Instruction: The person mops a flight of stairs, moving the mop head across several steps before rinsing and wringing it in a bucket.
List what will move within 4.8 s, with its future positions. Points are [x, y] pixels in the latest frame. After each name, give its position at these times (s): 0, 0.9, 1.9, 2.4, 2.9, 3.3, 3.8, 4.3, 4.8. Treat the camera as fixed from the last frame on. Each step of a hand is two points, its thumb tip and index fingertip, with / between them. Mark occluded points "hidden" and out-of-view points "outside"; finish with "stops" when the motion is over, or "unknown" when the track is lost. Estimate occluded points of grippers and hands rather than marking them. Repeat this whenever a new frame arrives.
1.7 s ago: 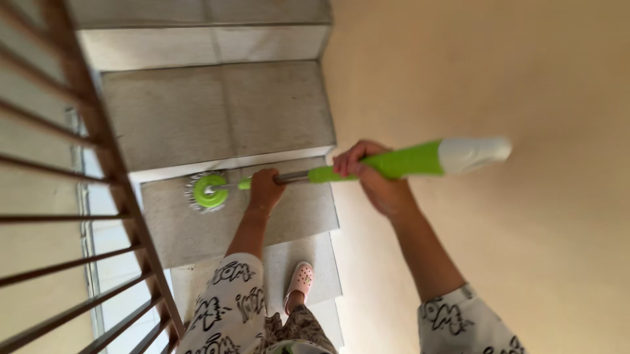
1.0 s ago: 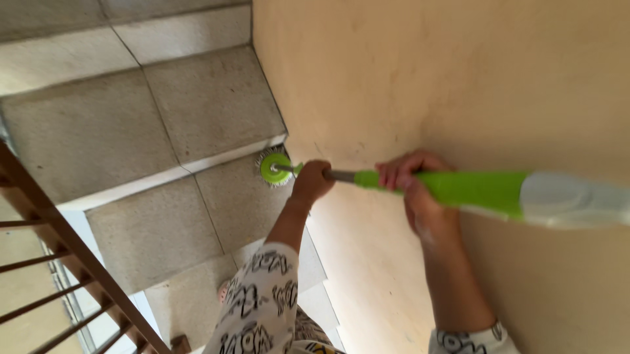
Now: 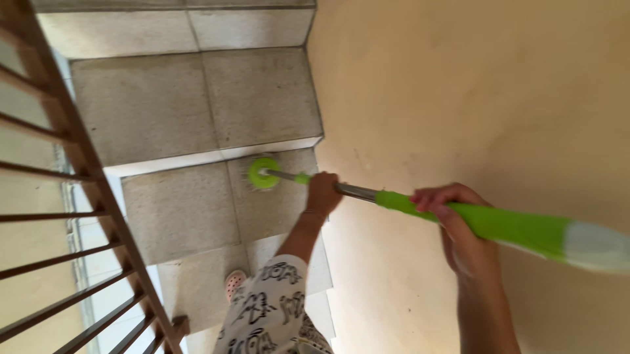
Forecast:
green and white spin mop: [358, 193] [244, 218] [305, 211] [271, 221] [261, 229] [252, 271] [255, 308] [262, 298] [320, 288]
left hand: [347, 183]/[336, 188] [230, 208]/[227, 211] [288, 209]/[281, 209] [253, 211]/[249, 215] [242, 211]/[236, 222] [236, 240]/[231, 247] [238, 273]/[232, 277] [244, 266]/[238, 272] [297, 257]/[290, 264]
right hand: [437, 209]/[434, 206] [295, 232]/[296, 231] [381, 210]/[381, 209] [341, 226]/[338, 223] [342, 237]/[337, 236] [330, 310]/[327, 306] [329, 353]/[327, 351] [342, 333]/[338, 331] [424, 337]/[415, 336]

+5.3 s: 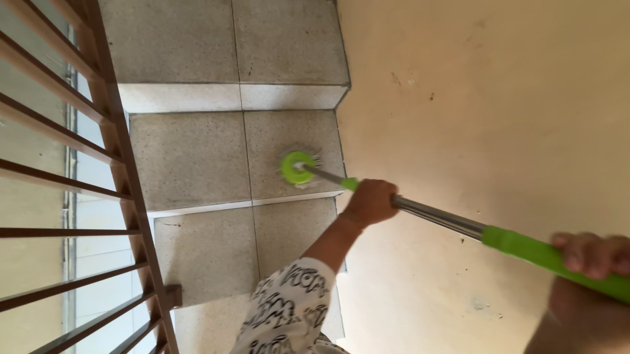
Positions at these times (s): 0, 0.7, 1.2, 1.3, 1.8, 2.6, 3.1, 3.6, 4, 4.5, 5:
green and white spin mop: [437, 217] [375, 173] [437, 192] [447, 201] [410, 194] [451, 157] [450, 227] [305, 198] [418, 198] [318, 215] [427, 195]
left hand: [396, 202]/[389, 204] [332, 167]/[327, 164] [405, 177]/[392, 181] [412, 185]/[400, 189] [361, 187]/[362, 185] [413, 158]/[401, 161] [397, 212]/[393, 213] [275, 183]/[267, 182] [377, 183]/[366, 194] [284, 204]/[279, 207] [382, 190]/[378, 190]
right hand: [628, 276]/[603, 272] [507, 187]/[503, 189] [576, 235]/[576, 236] [601, 245]/[591, 251] [608, 192]/[585, 205] outside/[621, 127] outside [401, 227]/[394, 224] [619, 218]/[584, 227] [438, 228]/[428, 226] [628, 214]/[593, 213]

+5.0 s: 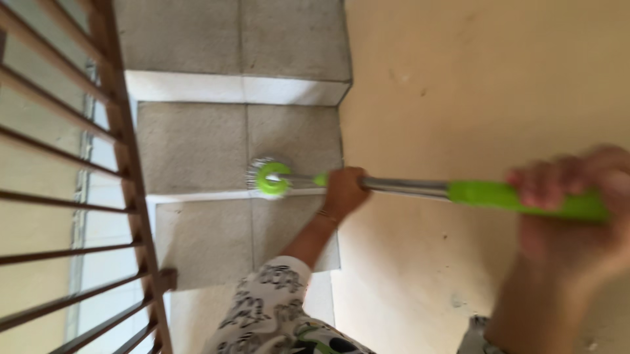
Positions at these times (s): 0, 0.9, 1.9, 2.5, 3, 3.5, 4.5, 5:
green and white spin mop: [406, 187] [289, 195] [244, 248] [259, 233] [253, 250] [317, 339] [260, 317] [379, 340]
left hand: [369, 183]/[366, 183] [271, 174]/[263, 179] [251, 221]/[245, 235] [261, 217]/[253, 231] [249, 232]/[243, 240] [309, 295]/[304, 297] [248, 281]/[241, 276] [373, 299]/[366, 298]
right hand: [582, 205]/[553, 205] [377, 235]/[373, 232] [279, 248]/[283, 243] [313, 216]/[312, 218] [310, 243]/[311, 249] outside outside outside

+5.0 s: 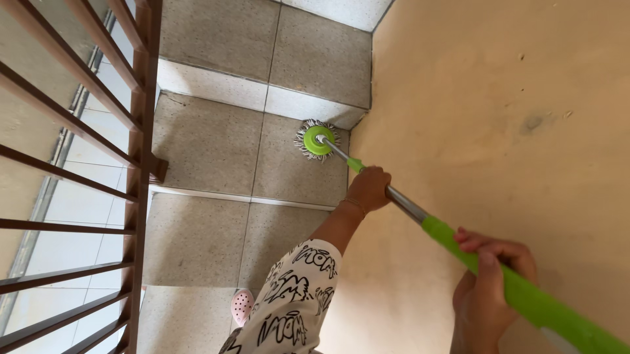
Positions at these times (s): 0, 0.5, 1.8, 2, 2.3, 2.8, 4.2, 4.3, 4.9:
green and white spin mop: [407, 206] [300, 178] [280, 194] [350, 202] [401, 223] [300, 183] [398, 225] [421, 237] [337, 235]
left hand: [394, 191]/[386, 190] [284, 160]/[279, 163] [265, 179]/[259, 182] [328, 189]/[323, 183] [371, 207]/[362, 208] [277, 172]/[269, 167] [373, 209]/[366, 206] [397, 219]/[392, 217] [311, 217]/[306, 215]
right hand: [487, 251]/[485, 254] [364, 208]/[359, 203] [348, 226]/[342, 223] [461, 234]/[438, 229] [538, 277]/[518, 280] [369, 210]/[368, 211] [510, 285]/[498, 281] [533, 310]/[522, 306] [447, 280]/[429, 266]

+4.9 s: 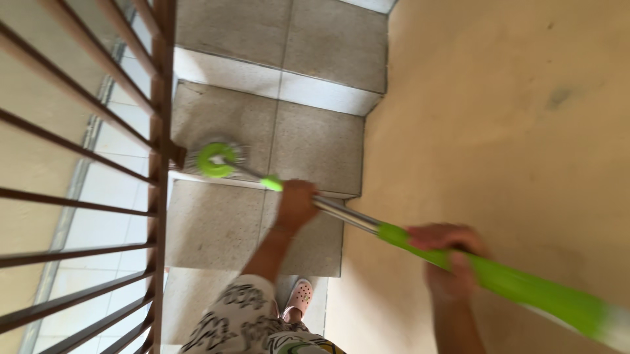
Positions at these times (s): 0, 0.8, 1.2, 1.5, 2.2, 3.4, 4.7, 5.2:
green and white spin mop: [348, 215] [486, 261] [376, 217] [333, 209] [402, 304] [353, 289] [337, 306] outside
left hand: [322, 200]/[317, 198] [451, 240]/[441, 239] [346, 198]/[341, 197] [312, 186]/[304, 187] [388, 266]/[376, 266] [356, 252]/[347, 250] [334, 263]/[324, 255] outside
right hand: [458, 258]/[440, 245] outside [480, 268]/[464, 263] [420, 257]/[413, 252] outside outside outside outside

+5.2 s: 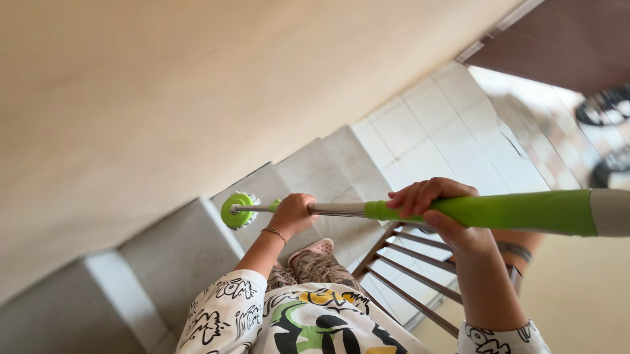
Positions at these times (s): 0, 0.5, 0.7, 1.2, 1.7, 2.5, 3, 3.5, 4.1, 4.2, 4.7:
green and white spin mop: [340, 209] [444, 186] [496, 142] [480, 113] [511, 107] [505, 170] [476, 169] [498, 187] [497, 188] [505, 195] [497, 187]
left hand: [318, 212]/[310, 214] [397, 189]/[393, 172] [408, 165]/[409, 152] [401, 109]/[401, 103] [430, 116]/[430, 112] [458, 122]/[460, 122] [466, 122]/[469, 123] [481, 160]/[482, 163] [498, 170]/[498, 175] stops
right hand: [424, 216]/[422, 214] [564, 203]/[562, 211] [549, 154]/[549, 159] [518, 109]/[518, 114] [555, 112]/[551, 117] [516, 180]/[518, 182] [465, 159]/[468, 163] [495, 188]/[497, 190] [495, 186]/[496, 187] [503, 197]/[505, 199] [494, 174]/[497, 177]

